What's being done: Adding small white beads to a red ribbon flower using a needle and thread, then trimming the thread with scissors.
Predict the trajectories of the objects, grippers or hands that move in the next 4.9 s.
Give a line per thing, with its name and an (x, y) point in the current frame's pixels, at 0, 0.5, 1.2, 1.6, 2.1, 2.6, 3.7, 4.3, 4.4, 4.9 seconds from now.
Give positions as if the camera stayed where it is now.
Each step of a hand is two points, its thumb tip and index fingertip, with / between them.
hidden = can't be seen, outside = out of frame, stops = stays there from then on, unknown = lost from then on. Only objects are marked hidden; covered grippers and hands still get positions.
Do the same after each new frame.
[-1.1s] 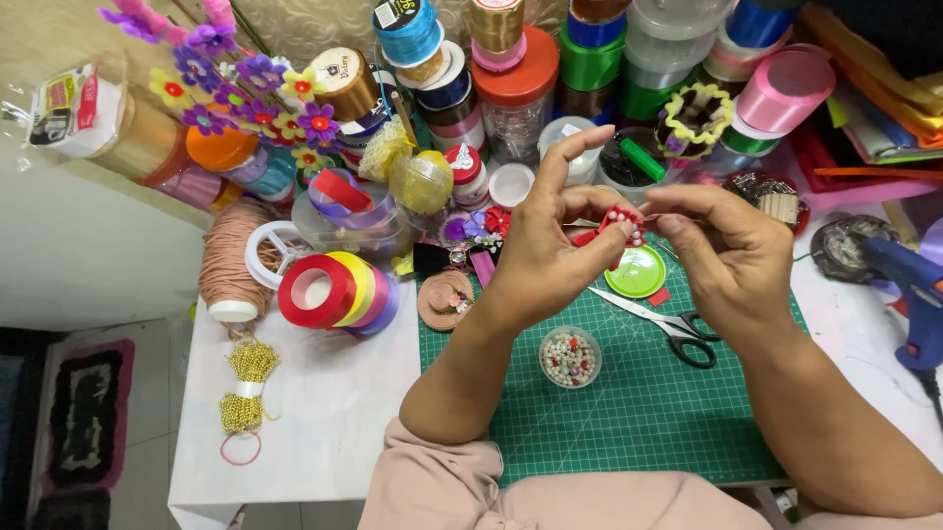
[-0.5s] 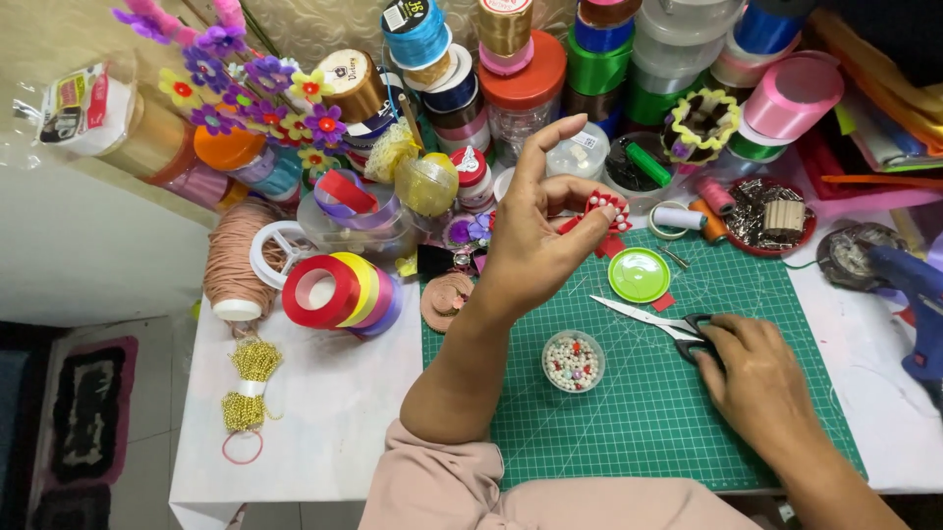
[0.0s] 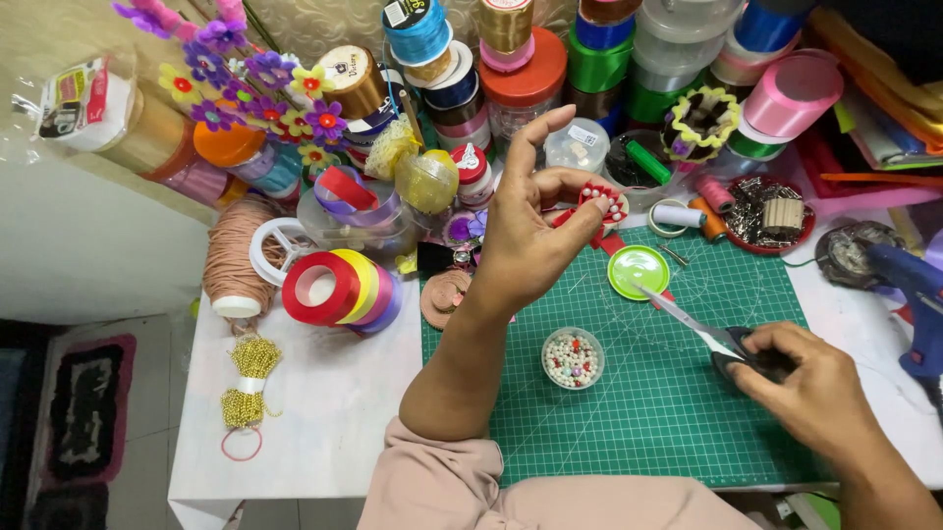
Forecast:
red ribbon flower with white beads: (601, 203) (606, 208) (521, 165) (468, 153) (575, 190) (612, 205) (606, 202) (604, 201) (604, 201) (615, 205)
black-handled scissors: (707, 337) (698, 302) (729, 356) (805, 331) (710, 283) (686, 273) (684, 265) (677, 265) (676, 264) (703, 267)
left hand: (606, 201)/(572, 114) (613, 207)/(583, 118) (525, 157)/(467, 90) (467, 144)/(394, 88) (578, 183)/(531, 103) (624, 206)/(587, 118) stops
right hand: (737, 371)/(747, 357) (702, 360)/(714, 346) (785, 392)/(813, 367) (845, 380)/(870, 357) (730, 341)/(748, 321) (695, 329)/(723, 318) (697, 309)/(737, 299) (694, 309)/(731, 301) (695, 309)/(731, 301) (717, 311)/(739, 307)

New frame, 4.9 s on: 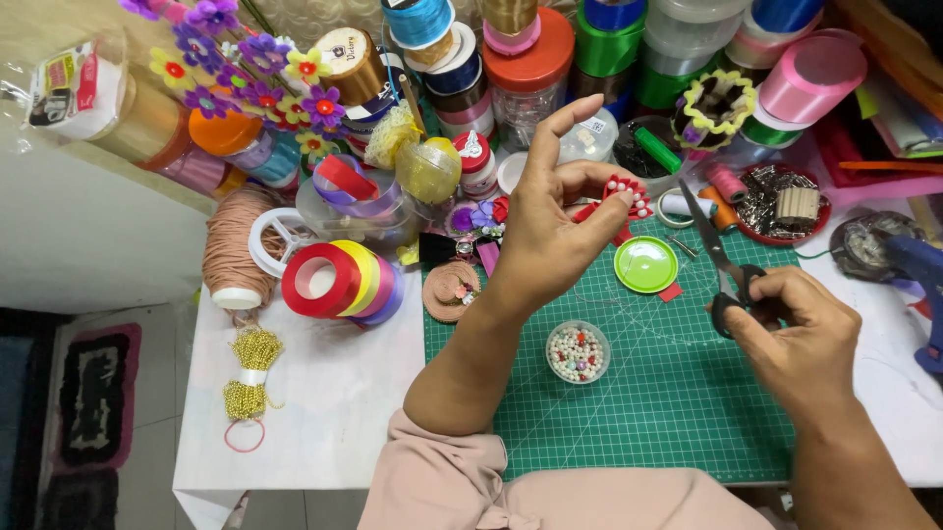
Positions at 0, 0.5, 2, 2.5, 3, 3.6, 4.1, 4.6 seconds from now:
black-handled scissors: (722, 264) (718, 320) stops
left hand: (631, 196)/(597, 102) (619, 188)/(577, 92) (645, 193)/(602, 102) (630, 185)/(601, 118) (645, 201)/(643, 176) (652, 225)/(614, 124) (642, 206)/(605, 102) (637, 202)/(626, 132)
right hand: (728, 305)/(751, 301) (762, 327)/(777, 293) (654, 211)/(653, 189) (649, 188)/(651, 184) (648, 185)/(650, 184) (661, 204)/(662, 189) (659, 199)/(663, 172) (671, 186)/(674, 191)

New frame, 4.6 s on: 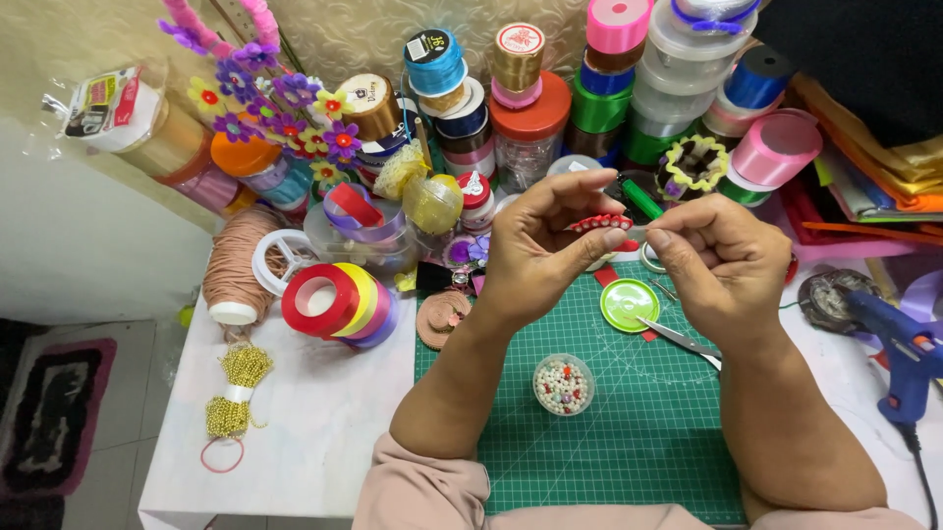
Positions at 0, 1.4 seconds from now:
left hand: (622, 239)/(613, 179) (606, 221)/(614, 210)

